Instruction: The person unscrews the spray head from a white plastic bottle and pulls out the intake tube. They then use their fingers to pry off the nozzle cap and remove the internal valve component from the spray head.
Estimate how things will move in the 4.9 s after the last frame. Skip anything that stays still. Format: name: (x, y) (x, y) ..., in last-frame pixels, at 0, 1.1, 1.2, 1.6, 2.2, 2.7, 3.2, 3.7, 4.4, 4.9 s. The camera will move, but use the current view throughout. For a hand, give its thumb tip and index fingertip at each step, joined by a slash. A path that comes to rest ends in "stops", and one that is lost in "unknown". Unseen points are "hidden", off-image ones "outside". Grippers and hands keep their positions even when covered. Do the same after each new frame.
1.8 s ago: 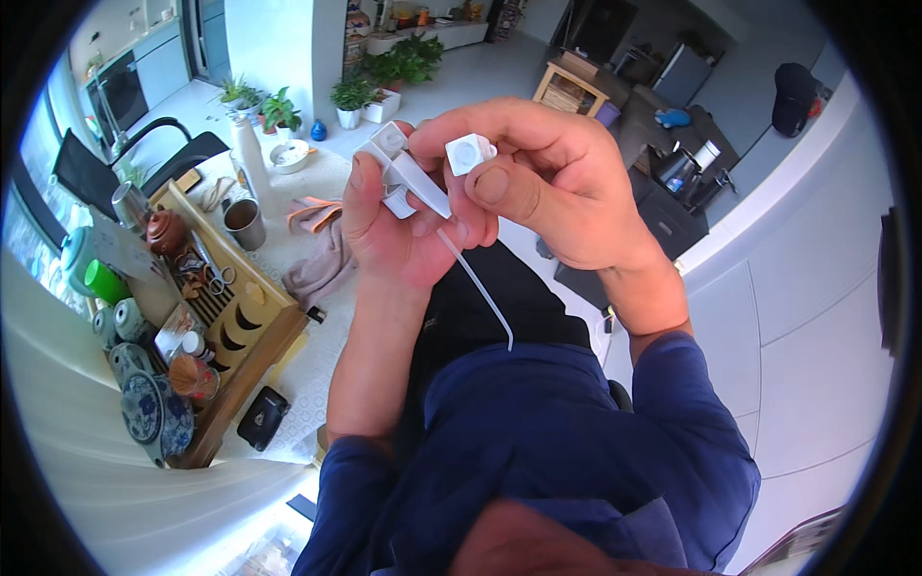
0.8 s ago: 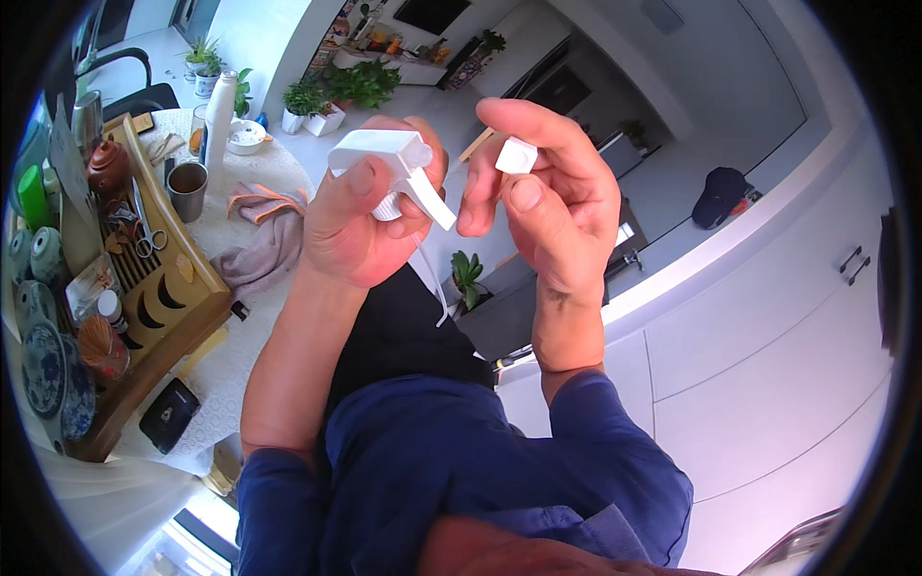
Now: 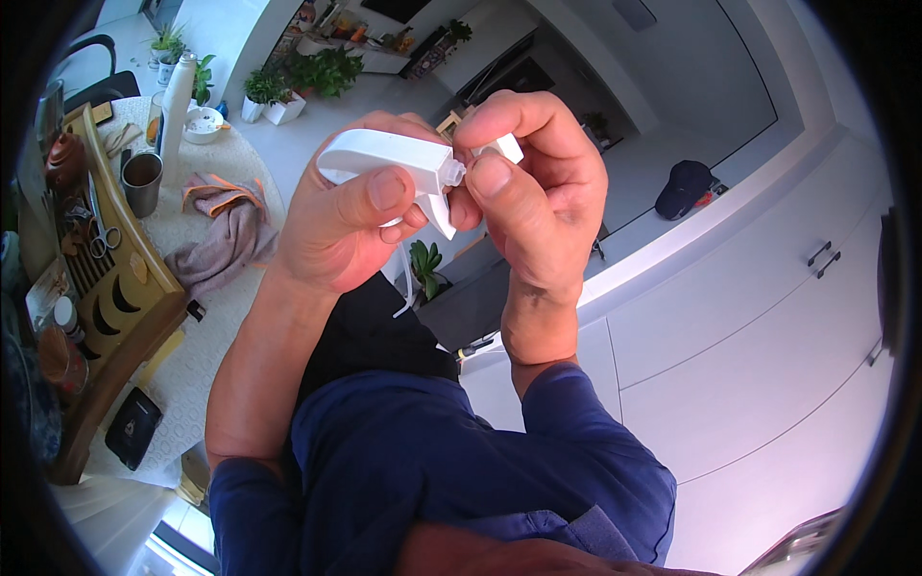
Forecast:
white trigger spray head with tube: (392, 158) (385, 158) (398, 152) (403, 147) (411, 147) (410, 149) (402, 146) (399, 148) (335, 162) (284, 165)
square white nozzle cap: (503, 148) (494, 166) (499, 169) (513, 163) (526, 170) (536, 161) (543, 163) (547, 162) (492, 183) (464, 185)
small translucent valve insert: hidden hidden hidden hidden (478, 160) (481, 149) (480, 150) (483, 146) (427, 165) (413, 168)
left hand: (379, 181)/(432, 150) (349, 154)/(419, 137) (373, 151)/(436, 137) (394, 149)/(426, 129) (426, 156)/(440, 128) (412, 146)/(440, 138) (394, 138)/(434, 131) (377, 132)/(437, 128) (290, 163)/(366, 141) (266, 147)/(308, 128)
right hand: (474, 166)/(475, 124) (458, 175)/(467, 137) (462, 169)/(474, 139) (481, 156)/(491, 141) (500, 165)/(510, 149) (505, 159)/(514, 146) (513, 159)/(522, 146) (513, 158)/(524, 145) (466, 167)/(485, 163) (442, 169)/(463, 173)

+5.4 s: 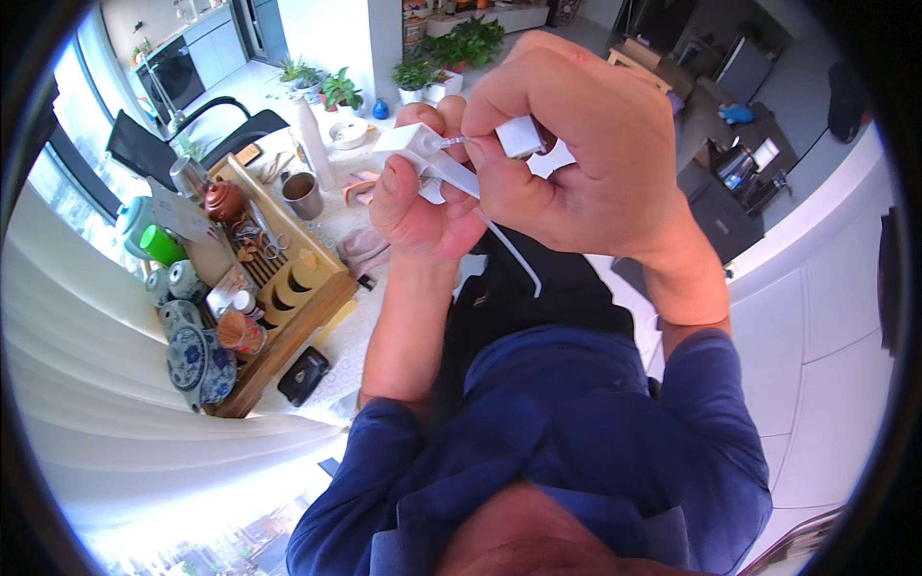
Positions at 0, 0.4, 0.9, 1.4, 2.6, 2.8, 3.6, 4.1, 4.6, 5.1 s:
white trigger spray head with tube: (412, 148) (432, 147) (437, 130) (460, 116) (435, 118) (432, 115) (424, 124) (420, 131) (413, 128) (389, 156)
square white nozzle cap: (519, 137) (566, 131) (589, 113) hidden hidden (533, 55) (558, 98) (574, 118) (542, 154) (505, 187)
small translucent valve insert: (449, 141) (498, 132) (522, 107) (504, 5) (484, 26) (484, 44) (503, 91) (525, 117) (473, 146) (435, 182)
left hand: (370, 169)/(418, 116) (422, 176)/(453, 116) (422, 150)/(453, 96) (413, 108)/(459, 75) (367, 106)/(454, 103) (355, 103)/(441, 99) (362, 124)/(420, 103) (443, 149)/(432, 97) (356, 137)/(427, 87) (331, 166)/(405, 134)
right hand: (491, 138)/(493, 132) (540, 134)/(541, 122) (548, 114)/(555, 104) (516, 24)/(509, 22) (502, 38)/(494, 40) (497, 58)/(492, 52) (515, 105)/(520, 91) (534, 122)/(538, 105) (502, 138)/(514, 132) (476, 168)/(481, 166)

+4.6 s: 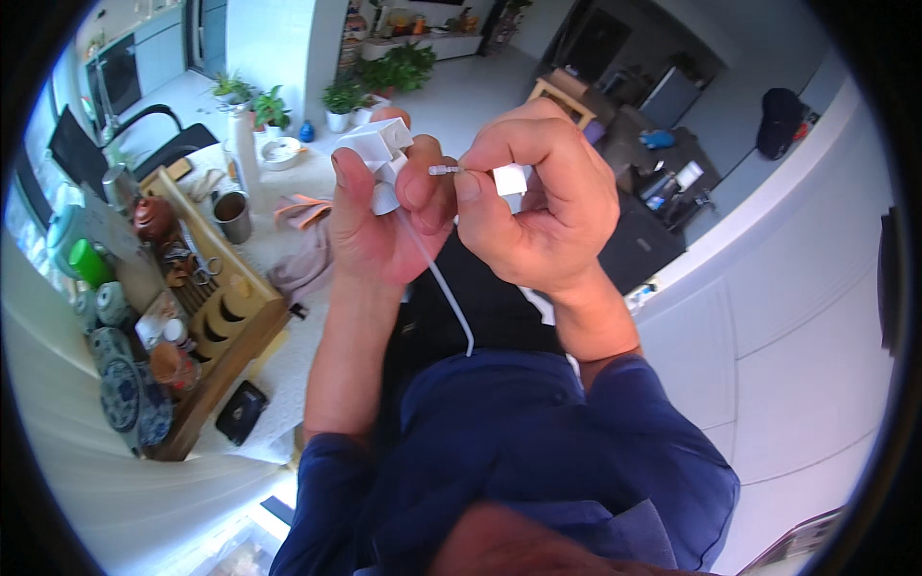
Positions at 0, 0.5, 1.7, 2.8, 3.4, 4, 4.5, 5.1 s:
white trigger spray head with tube: (377, 148) (345, 177) (427, 144) (400, 165) (386, 162) stops
square white nozzle cap: (509, 180) (474, 211) hidden (323, 181) (329, 174) hidden hidden hidden
small translucent valve insert: (442, 170) (407, 205) hidden hidden hidden hidden hidden hidden
left hand: (318, 154)/(395, 108) (285, 184)/(364, 155) (392, 139)/(460, 138) (404, 155)/(404, 170) (391, 149)/(392, 167) (378, 146)/(385, 170) (378, 145)/(385, 169) (388, 151)/(390, 169)
right hand: (469, 163)/(485, 158) (444, 192)/(455, 190) (442, 145)/(437, 145) (314, 185)/(314, 185) (317, 180)/(316, 180) (330, 190)/(306, 187) (335, 192)/(320, 188) (325, 191)/(324, 188)

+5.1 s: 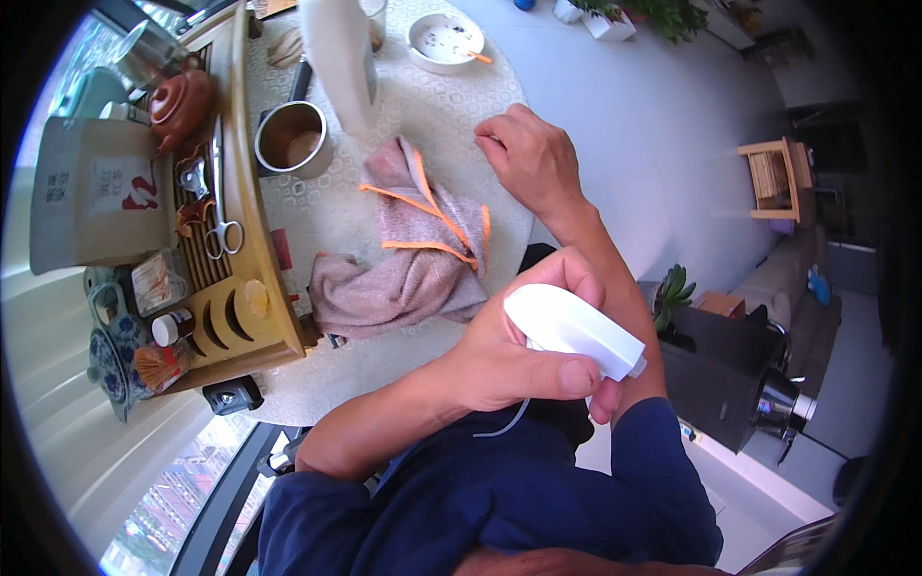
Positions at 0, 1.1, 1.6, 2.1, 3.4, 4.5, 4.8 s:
white trigger spray head with tube: (573, 330) (565, 328) (563, 332) (552, 316) (669, 419) (683, 411) (675, 409)
square white nozzle cap: hidden hidden hidden (597, 168) (729, 421) stops
left hand: (593, 380)/(584, 309) (576, 395)/(585, 308) (576, 394)/(583, 309) (541, 357)/(558, 284) (650, 438)/(702, 375) (696, 445)/(690, 362) (699, 443)/(681, 355)
right hand: (485, 139)/(488, 133) (454, 34)/(454, 32) (479, 15)/(480, 14) (628, 188)/(569, 113) (728, 436)/(749, 386) (711, 427)/(744, 388) (710, 432)/(741, 405)

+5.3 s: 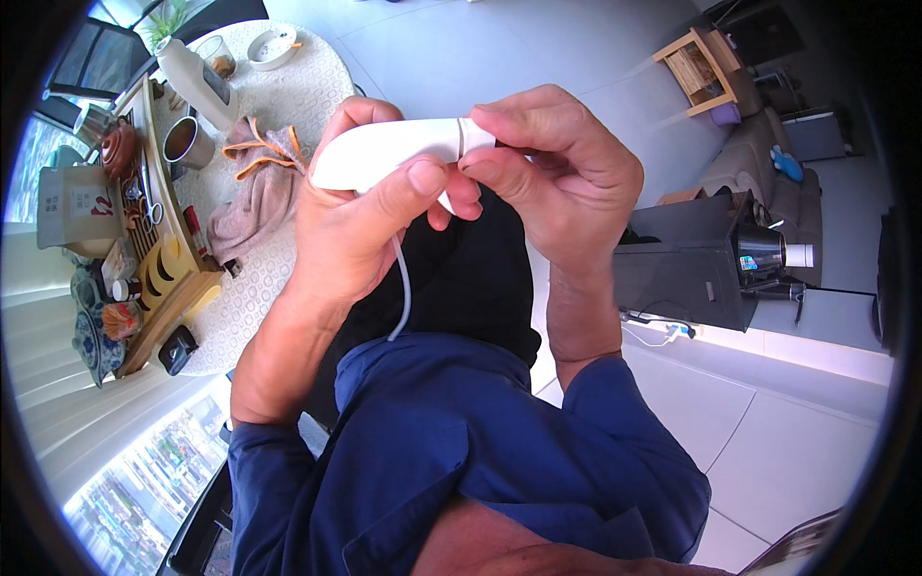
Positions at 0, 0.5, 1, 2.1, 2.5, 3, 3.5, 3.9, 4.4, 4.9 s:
white trigger spray head with tube: (386, 151) (391, 153) (374, 154) (202, 247) (197, 251) (208, 246) (213, 255) (226, 255) (293, 153) (486, 43)
square white nozzle cap: (477, 137) (475, 147) (470, 126) (258, 178) (264, 160) (267, 174) (278, 180) (291, 159) (410, 82) (492, 154)
left hand: (424, 155)/(401, 129) (432, 155)/(412, 138) (377, 154)/(396, 128) (187, 265)/(222, 195) (173, 257)/(221, 196) (180, 257)/(227, 206) (190, 277)/(233, 202) (195, 275)/(244, 197) (246, 151)/(334, 120) (481, 36)/(497, 38)
right hand: (468, 159)/(485, 121) (463, 168)/(486, 144) (470, 153)/(479, 102) (284, 203)/(245, 135) (303, 159)/(248, 120) (299, 179)/(251, 124) (319, 178)/(251, 127) (333, 154)/(269, 126) (454, 84)/(412, 47) (498, 144)/(489, 145)

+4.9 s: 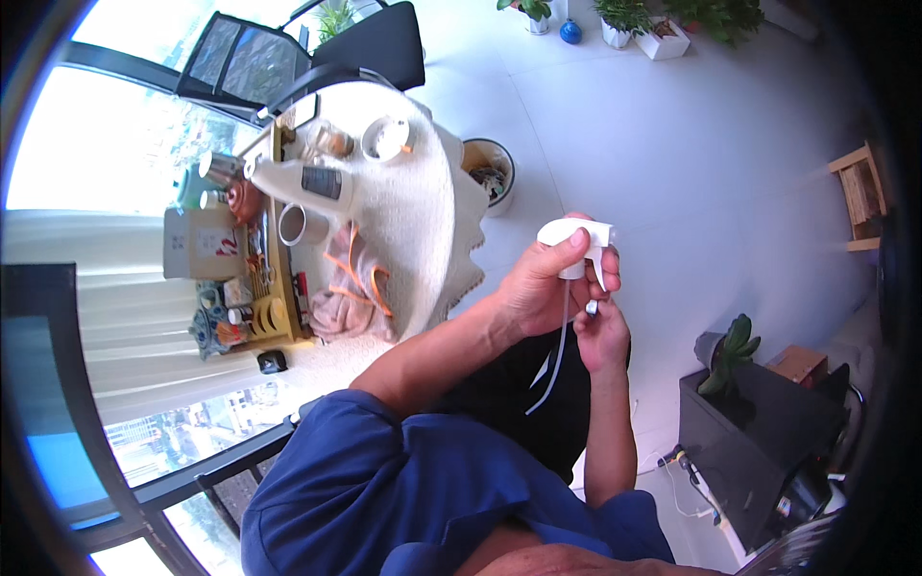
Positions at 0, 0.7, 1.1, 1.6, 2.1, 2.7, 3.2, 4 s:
white trigger spray head with tube: (576, 238) hidden hidden hidden hidden outside hidden outside
square white nozzle cap: (592, 307) (778, 285) (797, 198) (766, 49) outside outside outside (393, 137)
right hand: (603, 297)/(594, 295) (784, 258)/(771, 280) (792, 182)/(785, 175) (757, 37)/(750, 34) outside outside (404, 11)/(405, 16) (386, 101)/(388, 110)

